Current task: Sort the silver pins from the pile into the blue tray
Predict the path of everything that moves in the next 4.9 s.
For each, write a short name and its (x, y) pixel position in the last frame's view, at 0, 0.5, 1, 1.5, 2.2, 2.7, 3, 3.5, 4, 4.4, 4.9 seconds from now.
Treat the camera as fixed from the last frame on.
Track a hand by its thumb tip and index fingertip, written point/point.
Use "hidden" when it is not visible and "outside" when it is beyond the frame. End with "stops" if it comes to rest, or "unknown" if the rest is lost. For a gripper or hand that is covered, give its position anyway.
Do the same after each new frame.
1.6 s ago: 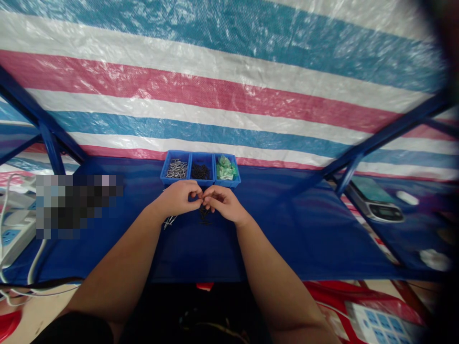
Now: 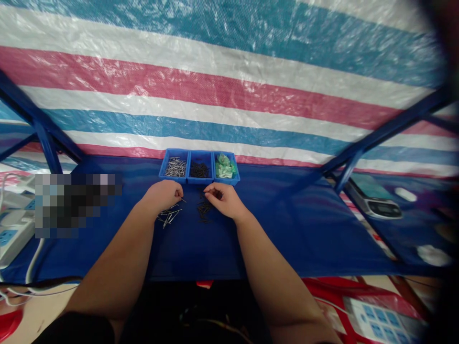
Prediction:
left hand: (178, 198)/(181, 199) (174, 174)/(173, 172) (172, 196)/(173, 194) (179, 201)/(177, 200) (176, 173)/(175, 171) (170, 197)/(176, 195) (175, 195)/(178, 197) (167, 172)/(169, 167) (166, 191)/(158, 189) (166, 193)/(163, 195) (169, 171)/(165, 168)

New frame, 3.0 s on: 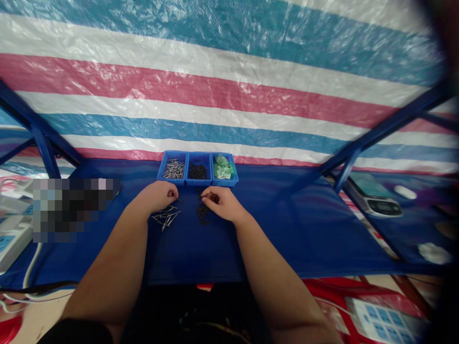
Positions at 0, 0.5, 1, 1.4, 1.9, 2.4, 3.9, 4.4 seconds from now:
left hand: (174, 197)/(177, 199) (165, 174)/(167, 169) (164, 193)/(157, 191) (164, 195)/(162, 197) (167, 173)/(163, 170) (155, 192)/(152, 189) (160, 202)/(163, 198) (166, 169)/(164, 166)

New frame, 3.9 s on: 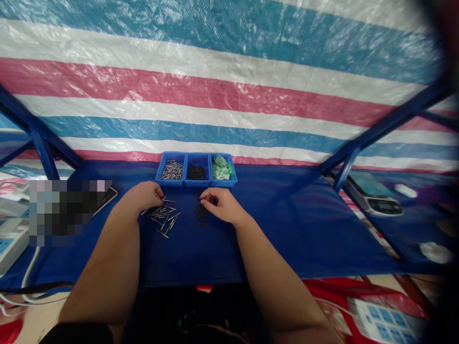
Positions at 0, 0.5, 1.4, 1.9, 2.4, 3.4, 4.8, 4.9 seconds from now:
silver pin: hidden hidden hidden (167, 200) (171, 175) hidden hidden hidden
left hand: (159, 203)/(161, 199) (165, 170)/(162, 167) (163, 184)/(160, 185) (145, 209)/(147, 208) (153, 202)/(154, 199) (155, 200)/(153, 196) (154, 199)/(153, 195) (157, 204)/(158, 200)
right hand: (203, 202)/(201, 200) (202, 204)/(200, 202) (174, 202)/(170, 200) (175, 200)/(171, 199) (177, 181)/(174, 180) (175, 190)/(178, 183) (172, 194)/(170, 182) (174, 196)/(172, 189)

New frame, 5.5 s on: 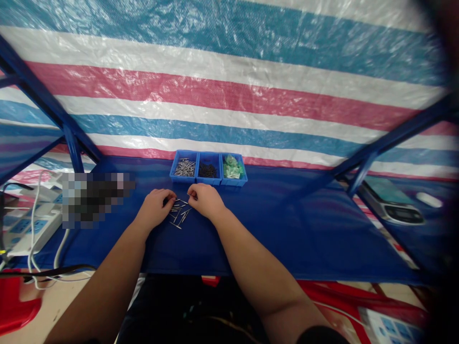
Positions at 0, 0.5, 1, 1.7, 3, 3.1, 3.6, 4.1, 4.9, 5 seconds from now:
right hand: (193, 197)/(189, 196) (189, 194)/(191, 190) (191, 188)/(191, 182) (185, 200)/(183, 194) (189, 198)/(187, 194) (189, 203)/(186, 199) (185, 201)/(186, 201) (193, 196)/(193, 197) (192, 196)/(189, 192) (193, 201)/(188, 198)

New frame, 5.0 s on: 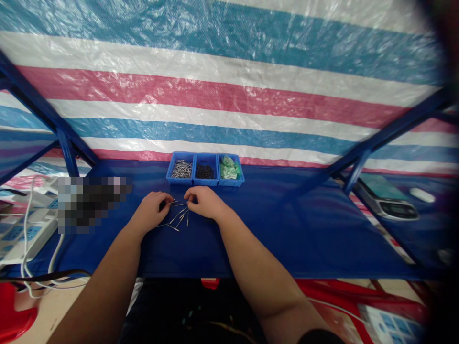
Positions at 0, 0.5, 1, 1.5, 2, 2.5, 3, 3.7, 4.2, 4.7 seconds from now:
silver pin: (178, 201) (176, 198) (178, 197) (181, 187) hidden hidden hidden hidden hidden hidden
left hand: (169, 204)/(173, 202) (173, 199)/(173, 197) (173, 199)/(174, 198) (163, 190)/(162, 191) (169, 197)/(168, 196) (171, 202)/(172, 201) stops
right hand: (190, 203)/(185, 200) (183, 198)/(181, 198) (180, 200)/(182, 196) (187, 193)/(185, 189) (201, 180)/(200, 178) (221, 207)/(215, 200) (216, 198)/(213, 198) (215, 191)/(215, 191) (214, 195)/(213, 195) (214, 196)/(212, 195)

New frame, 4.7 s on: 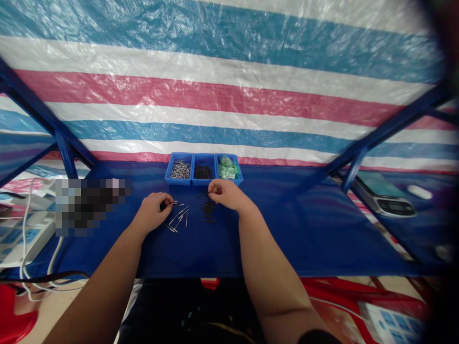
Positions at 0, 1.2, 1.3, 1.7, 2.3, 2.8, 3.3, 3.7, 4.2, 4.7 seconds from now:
right hand: (213, 196)/(211, 195) (207, 196)/(206, 196) (207, 196)/(206, 195) (207, 191)/(205, 187) (198, 190)/(198, 188) (196, 190)/(195, 192) (208, 184)/(208, 186) (207, 196)/(206, 195) (201, 194)/(199, 194) (204, 181)/(205, 172)

